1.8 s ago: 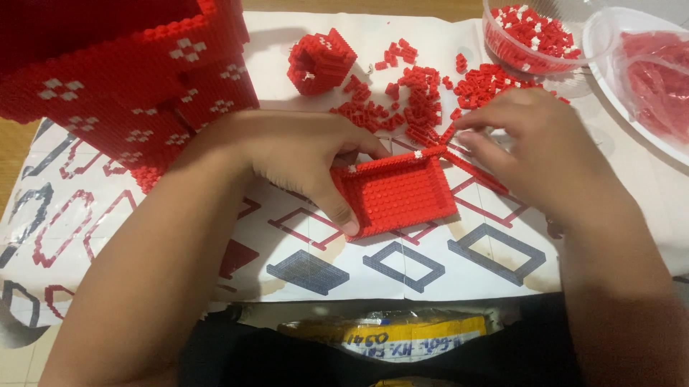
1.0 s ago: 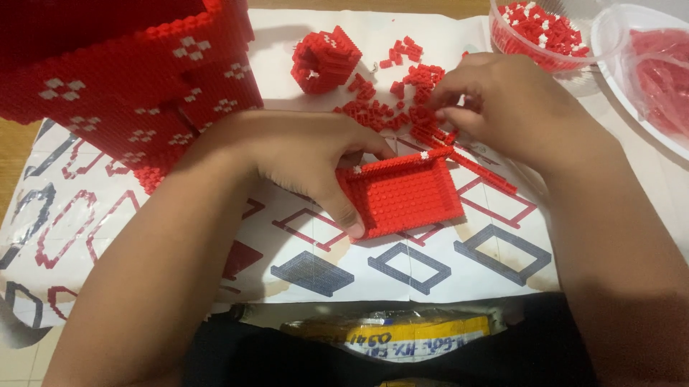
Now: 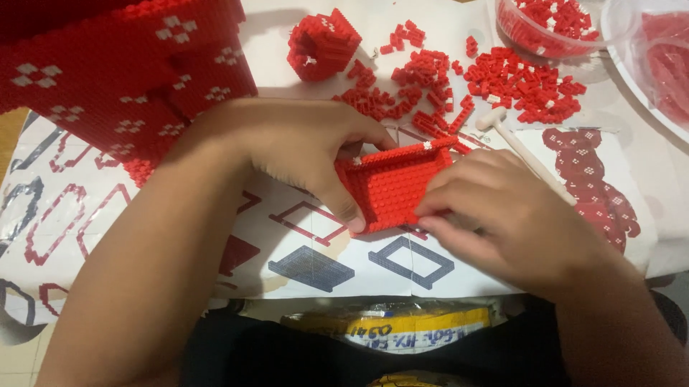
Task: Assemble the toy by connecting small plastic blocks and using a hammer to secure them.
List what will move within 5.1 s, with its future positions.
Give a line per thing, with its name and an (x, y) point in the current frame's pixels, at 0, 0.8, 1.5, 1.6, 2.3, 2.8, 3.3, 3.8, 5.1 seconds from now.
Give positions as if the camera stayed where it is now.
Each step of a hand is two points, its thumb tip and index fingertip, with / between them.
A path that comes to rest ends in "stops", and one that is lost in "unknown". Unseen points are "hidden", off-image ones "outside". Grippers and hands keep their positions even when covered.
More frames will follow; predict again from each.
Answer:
small white hammer: (524, 154) (524, 154) (524, 154) (524, 154) (524, 154) (525, 148) (487, 204) (530, 237) (499, 235)
right hand: (427, 226)/(417, 218) (413, 227)/(414, 214) (414, 226)/(410, 218) (416, 228)/(412, 216) (542, 176)/(550, 133) (537, 171)/(545, 151) (519, 230)/(512, 212) (559, 260)/(550, 240) (532, 245)/(526, 226)

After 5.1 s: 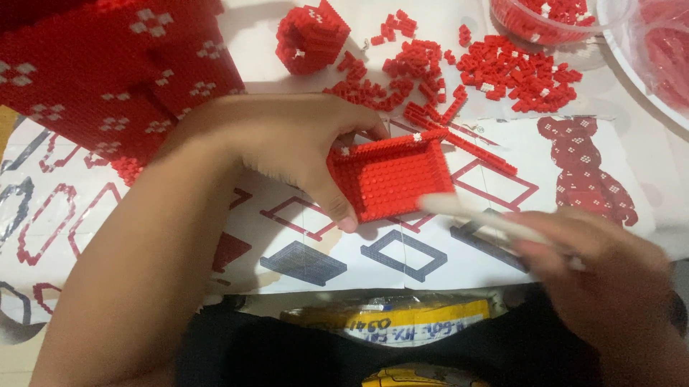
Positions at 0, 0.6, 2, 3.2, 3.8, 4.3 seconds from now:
small white hammer: (495, 224) (538, 131) (539, 138) stops
left hand: (345, 231)/(384, 157) (345, 235)/(378, 168) (342, 237)/(369, 165) stops
right hand: (529, 234)/(523, 215) (559, 148)/(575, 192) (452, 187)/(456, 191) (427, 218)/(429, 218) stops

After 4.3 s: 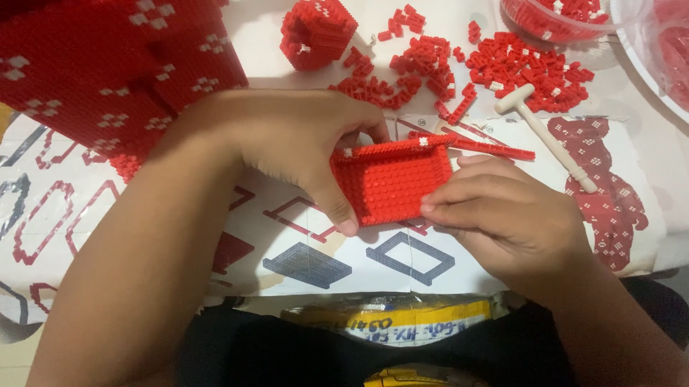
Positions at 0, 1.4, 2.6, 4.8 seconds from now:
right hand: (435, 216)/(430, 215) (439, 216)/(439, 229) (428, 224)/(424, 222) (656, 225)/(624, 232)

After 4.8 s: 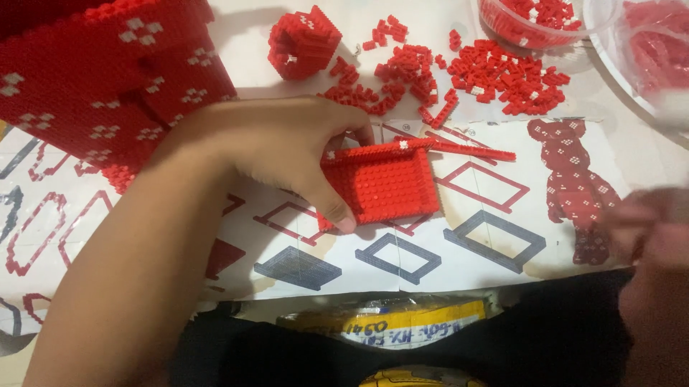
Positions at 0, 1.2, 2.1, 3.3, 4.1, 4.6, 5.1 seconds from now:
red block tray: (377, 185) (378, 182) (396, 173) (378, 177) (365, 188) (363, 200) (363, 200)
small white hammer: hidden (617, 218) (588, 181) (487, 224) (557, 127) (506, 127) (509, 133)
small red block piece: (426, 116) (426, 116) (426, 116) (426, 116) (426, 116) (426, 116) (424, 146)
left hand: (345, 230)/(361, 170) (349, 231)/(367, 165) (359, 202)/(388, 168) (350, 232)/(376, 157) (351, 213)/(345, 168) (359, 196)/(342, 163) (356, 193)/(337, 171)
right hand: (639, 219)/(610, 227) (570, 270)/(545, 252) (611, 231)/(571, 211) (539, 250)/(530, 244) (585, 157)/(565, 155) (515, 140)/(523, 120) (432, 121)/(431, 118)

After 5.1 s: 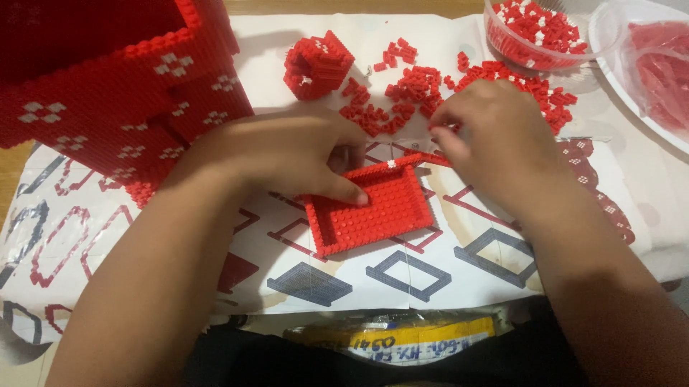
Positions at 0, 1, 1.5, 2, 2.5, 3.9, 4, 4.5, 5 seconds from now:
red block tray: (369, 207) (372, 203) (372, 204) (372, 204) (372, 203) (370, 190) (369, 190) (375, 191) (392, 196)
small white hammer: (511, 144) (518, 159) (518, 159) (518, 159) (518, 159) (521, 211) (484, 216) (531, 146) (497, 112)
small red block piece: (433, 158) (422, 218) (422, 218) (421, 219) (424, 221) hidden hidden hidden hidden
left hand: (363, 201)/(345, 180) (380, 246)/(399, 155) (380, 246)/(397, 159) (380, 245)/(396, 160) (378, 243)/(393, 164) (375, 222)/(383, 161) (376, 222)/(379, 170) (376, 233)/(394, 163) (392, 205)/(428, 142)
right hand: (436, 132)/(436, 130) (416, 232)/(421, 232) (416, 230)/(421, 226) (420, 228)/(420, 232) (426, 233)/(428, 238) (538, 213)/(526, 208) (528, 212)/(511, 214) (565, 173)/(552, 162) (430, 255)/(458, 151)

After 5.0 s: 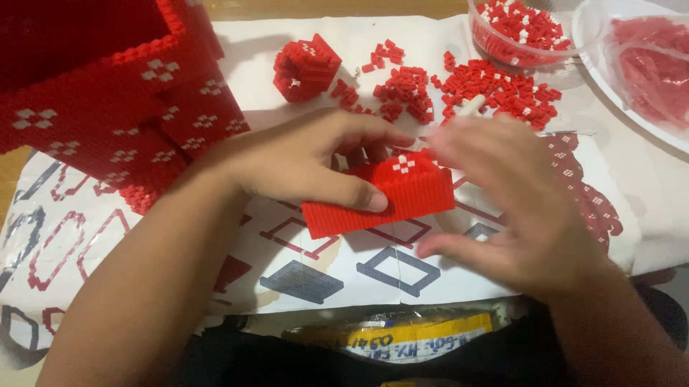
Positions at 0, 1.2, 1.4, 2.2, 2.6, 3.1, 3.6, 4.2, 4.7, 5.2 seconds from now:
red block tray: (381, 193) (456, 154) (454, 156) (424, 47) (406, 48) (386, 179) (382, 247) (377, 270) (372, 263) (339, 245)
small white hammer: (472, 111) (472, 111) (472, 111) (507, 135) (449, 115) (370, 88) (368, 98) (379, 96) (388, 108) (404, 126)
left hand: (380, 203)/(417, 140) (430, 191)/(440, 130) (430, 199)/(439, 127) (387, 99)/(369, 28) (370, 103)/(347, 38) (356, 234)/(357, 182) (365, 277)/(365, 270) (364, 308)/(398, 243) (360, 239)/(380, 230) (332, 210)/(348, 189)
right hand: (420, 252)/(444, 147) (459, 195)/(488, 139) (453, 193)/(485, 136) (538, 156)/(534, 160) (485, 57)/(500, 60) (407, 109)/(397, 122) (400, 106)/(397, 108) (400, 104)/(407, 120) (411, 120)/(428, 131) (406, 131)/(435, 138)

